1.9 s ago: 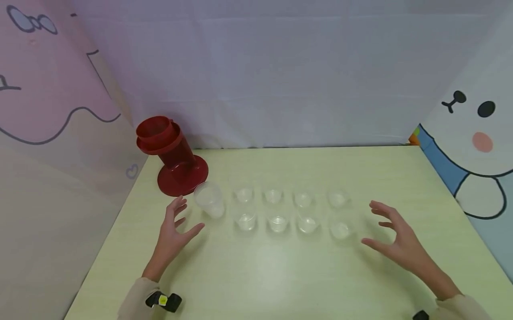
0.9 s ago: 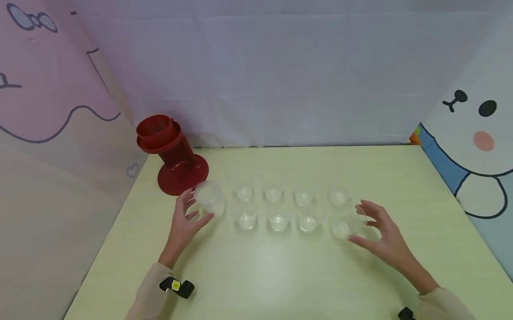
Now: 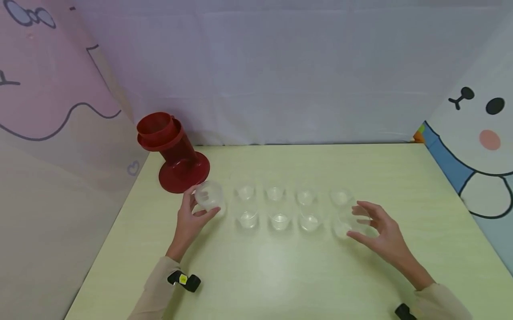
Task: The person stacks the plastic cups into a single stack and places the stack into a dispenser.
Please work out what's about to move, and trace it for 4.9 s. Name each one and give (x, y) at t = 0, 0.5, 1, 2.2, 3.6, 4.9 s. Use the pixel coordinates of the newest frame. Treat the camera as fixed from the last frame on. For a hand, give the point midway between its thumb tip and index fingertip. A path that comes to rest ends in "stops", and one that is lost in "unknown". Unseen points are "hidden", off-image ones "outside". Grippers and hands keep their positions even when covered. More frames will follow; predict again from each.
clear plastic cup: (346, 223) (347, 222) (352, 222) (355, 219) (334, 214) (303, 209)
right hand: (352, 218) (354, 217) (359, 215) (357, 208) (335, 204) (305, 202)

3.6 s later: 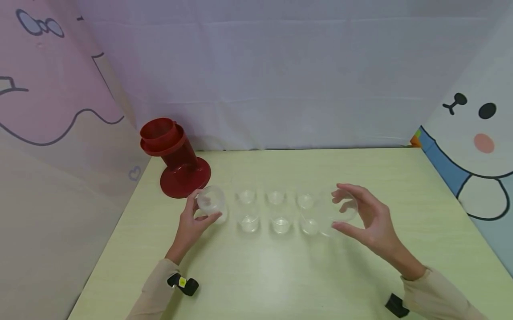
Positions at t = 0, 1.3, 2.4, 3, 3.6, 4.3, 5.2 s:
clear plastic cup: (334, 214) (304, 210) (282, 204) (270, 198) (259, 194) (245, 189) (226, 184)
right hand: (336, 205) (306, 204) (284, 196) (269, 190) unknown

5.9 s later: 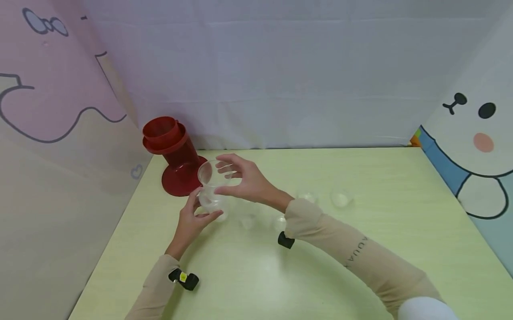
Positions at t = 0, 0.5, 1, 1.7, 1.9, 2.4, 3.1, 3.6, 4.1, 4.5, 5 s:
clear plastic cup: (216, 181) (212, 184) (212, 186) (213, 190) (213, 191) (212, 193) (213, 195) stops
right hand: (214, 175) (209, 177) (210, 180) (211, 184) (211, 185) (211, 190) (213, 191) (214, 193) (215, 195) (218, 194) (219, 193)

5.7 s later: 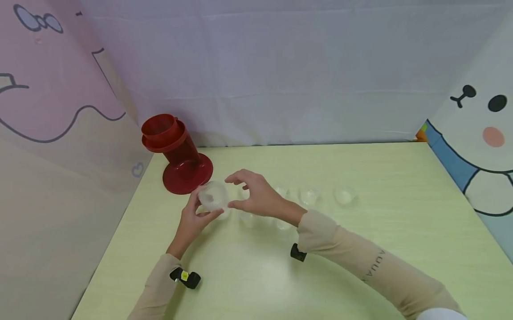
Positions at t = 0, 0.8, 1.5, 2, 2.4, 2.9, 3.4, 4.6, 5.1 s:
right hand: (226, 193) (238, 197) (247, 202) (255, 203) (261, 204) (269, 203) (279, 200) (303, 204) (311, 206)

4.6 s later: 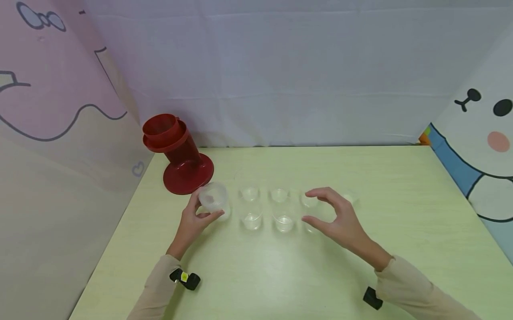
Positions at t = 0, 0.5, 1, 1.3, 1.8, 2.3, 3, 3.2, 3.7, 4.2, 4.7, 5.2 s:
clear plastic cup: (314, 220) (314, 220) (314, 220) (314, 220) (315, 220) (315, 221) (317, 221) (318, 220) (317, 214) (315, 208) (310, 205) (304, 203)
right hand: (304, 207) (313, 208) (319, 210) (319, 212) (317, 216) (317, 217) (317, 216) (320, 214) (319, 207) (316, 204) (309, 200) (303, 198)

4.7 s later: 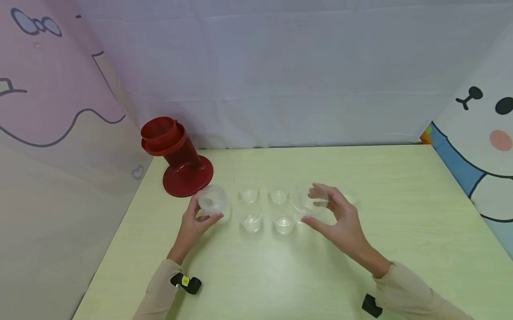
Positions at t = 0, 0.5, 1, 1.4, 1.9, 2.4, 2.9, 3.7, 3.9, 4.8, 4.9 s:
clear plastic cup: (309, 209) (303, 207) (294, 206) (287, 205) (282, 202) (278, 200) (271, 198) (261, 194) (257, 193) (248, 190) (246, 189)
right hand: (308, 202) (302, 201) (293, 201) (286, 200) (281, 198) (277, 196) (271, 194) (259, 189) (256, 189) (247, 185) (245, 184)

